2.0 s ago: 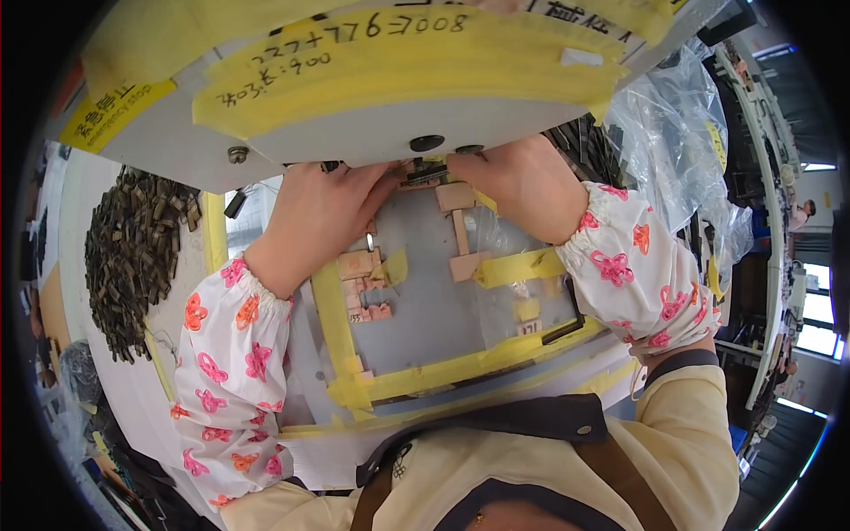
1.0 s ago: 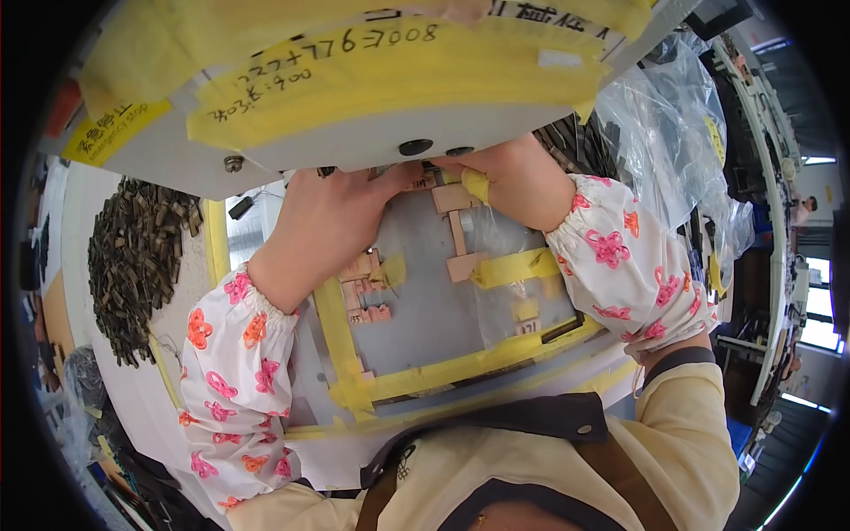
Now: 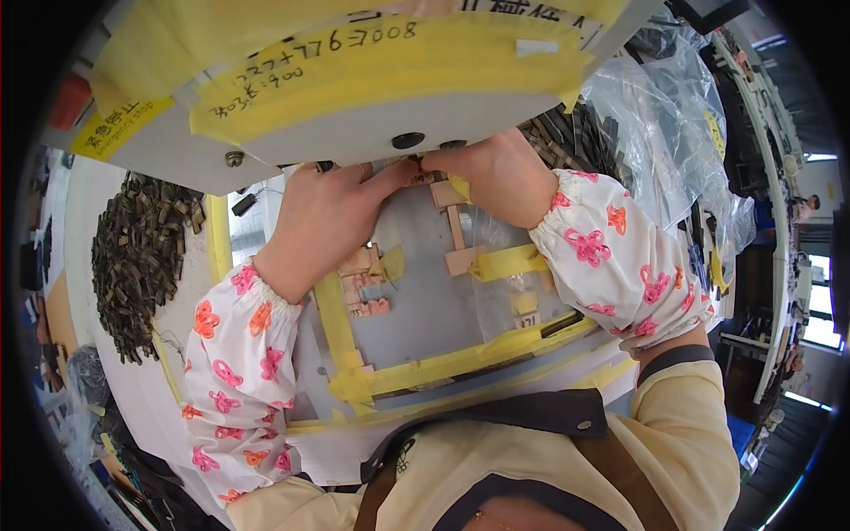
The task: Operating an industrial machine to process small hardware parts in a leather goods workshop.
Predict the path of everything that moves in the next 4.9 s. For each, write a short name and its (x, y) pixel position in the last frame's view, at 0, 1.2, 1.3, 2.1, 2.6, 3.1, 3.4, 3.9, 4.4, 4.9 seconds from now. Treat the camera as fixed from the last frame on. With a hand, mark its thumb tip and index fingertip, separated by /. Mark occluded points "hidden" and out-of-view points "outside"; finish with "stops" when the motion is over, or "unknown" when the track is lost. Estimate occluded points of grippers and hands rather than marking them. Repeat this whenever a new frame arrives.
dark olive strap piece: (420, 166) (404, 154) (407, 155) hidden hidden hidden hidden hidden hidden hidden
dark olive strap piece: hidden hidden hidden (488, 152) (433, 160) (425, 162) (420, 163) (413, 163) stops
left hand: (370, 186)/(415, 165) (367, 191)/(390, 172) (366, 184)/(386, 166) (365, 171)/(380, 150) (356, 174)/(383, 140) (362, 181)/(369, 166) (365, 187)/(401, 165) (358, 186)/(389, 169) (366, 198)/(398, 175) (365, 178)/(382, 148)
right hand: (449, 170)/(435, 163) (448, 169)/(426, 161) (447, 166)/(425, 158) (510, 167)/(507, 154) (470, 152)/(466, 142) (472, 168)/(450, 155) (457, 165)/(432, 153) (456, 168)/(431, 162) (447, 174)/(433, 167) (441, 169)/(412, 152)

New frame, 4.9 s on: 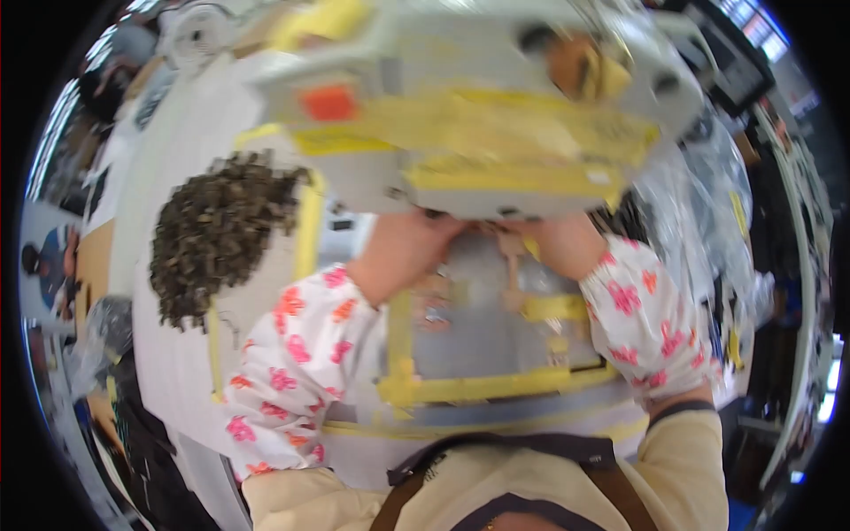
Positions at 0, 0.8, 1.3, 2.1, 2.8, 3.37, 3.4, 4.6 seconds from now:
dark olive strap piece: hidden hidden hidden (551, 221) (499, 224) (500, 227) (499, 227) (493, 225)
left hand: (452, 230)/(471, 208) (455, 235)/(478, 219) (451, 245)/(460, 220) (446, 223)/(465, 210) (442, 227)/(466, 215) (446, 227)/(466, 219) (447, 229)/(468, 220) (447, 237)/(480, 227)
right hand: (512, 235)/(491, 216) (530, 234)/(504, 220) (532, 245)/(512, 226) (568, 237)/(563, 223) (523, 226)/(519, 216) (540, 238)/(524, 223) (540, 238)/(523, 223) (520, 235)/(505, 227)

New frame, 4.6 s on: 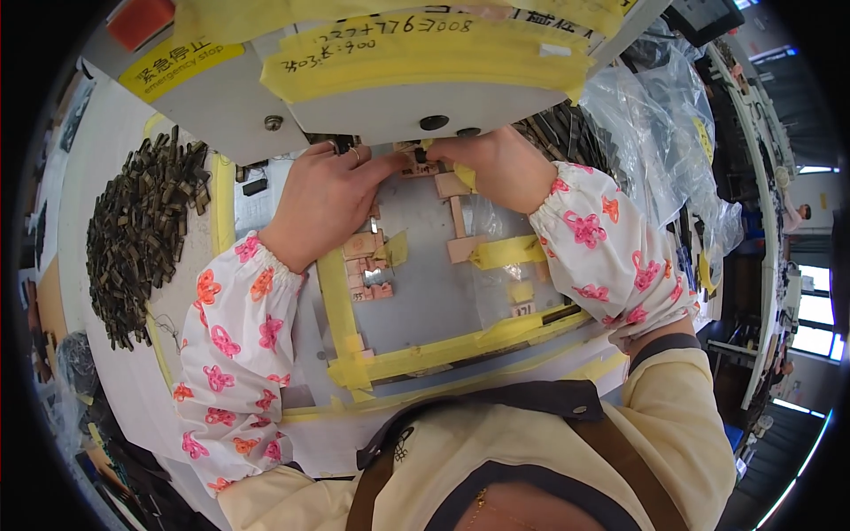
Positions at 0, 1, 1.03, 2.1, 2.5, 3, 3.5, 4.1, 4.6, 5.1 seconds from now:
dark olive strap piece: hidden hidden hidden (490, 144) (487, 149) (473, 149) (459, 148) (434, 157) (433, 156) (423, 155)
left hand: (368, 178)/(404, 160) (363, 175)/(398, 150) (363, 174)/(399, 150) (341, 159)/(348, 151) (332, 157)/(323, 159) (378, 170)/(384, 140) (395, 155)/(392, 129) (366, 171)/(392, 155) (380, 173)/(406, 157) (374, 176)/(402, 159)
right hand: (454, 163)/(435, 155) (457, 155)/(434, 150) (458, 155)/(435, 150) (516, 124)/(512, 116) (496, 162)/(503, 148) (500, 166)/(497, 152) (481, 160)/(487, 148) (479, 167)/(473, 161) (470, 161)/(460, 154) (459, 164)/(437, 154)

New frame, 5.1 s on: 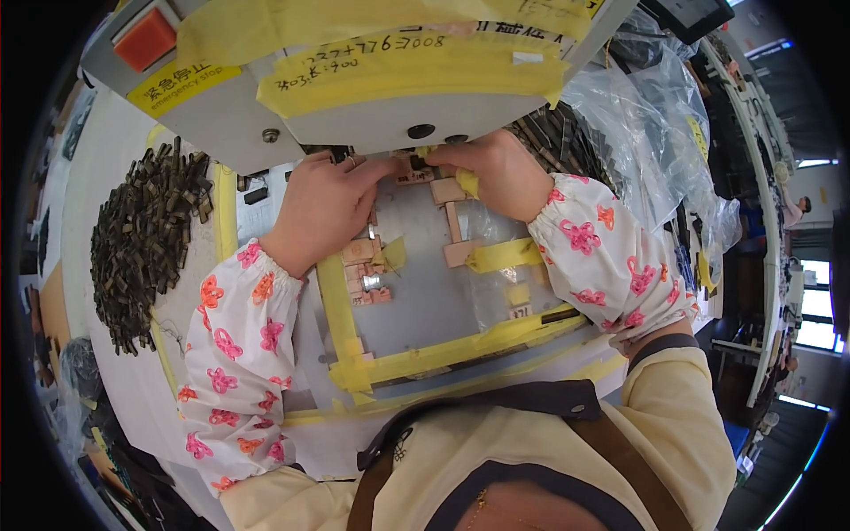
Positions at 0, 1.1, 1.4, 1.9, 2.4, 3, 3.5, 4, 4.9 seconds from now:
dark olive strap piece: hidden hidden hidden hidden hidden hidden (478, 146) (481, 149) (427, 156)
left hand: (371, 184)/(397, 167) (364, 190)/(394, 164) (358, 187)/(396, 163) (366, 187)/(394, 167) (357, 184)/(397, 158) (359, 181)/(390, 156) (303, 155)/(299, 151) (377, 166)/(389, 148) (379, 177)/(380, 160)
right hand: (454, 170)/(432, 161) (451, 178)/(441, 176) (446, 181)/(440, 176) (445, 185)/(442, 180) (452, 177)/(435, 175) (456, 168)/(424, 158) (496, 151)/(494, 140) (505, 155)/(497, 144) (456, 165)/(450, 149)

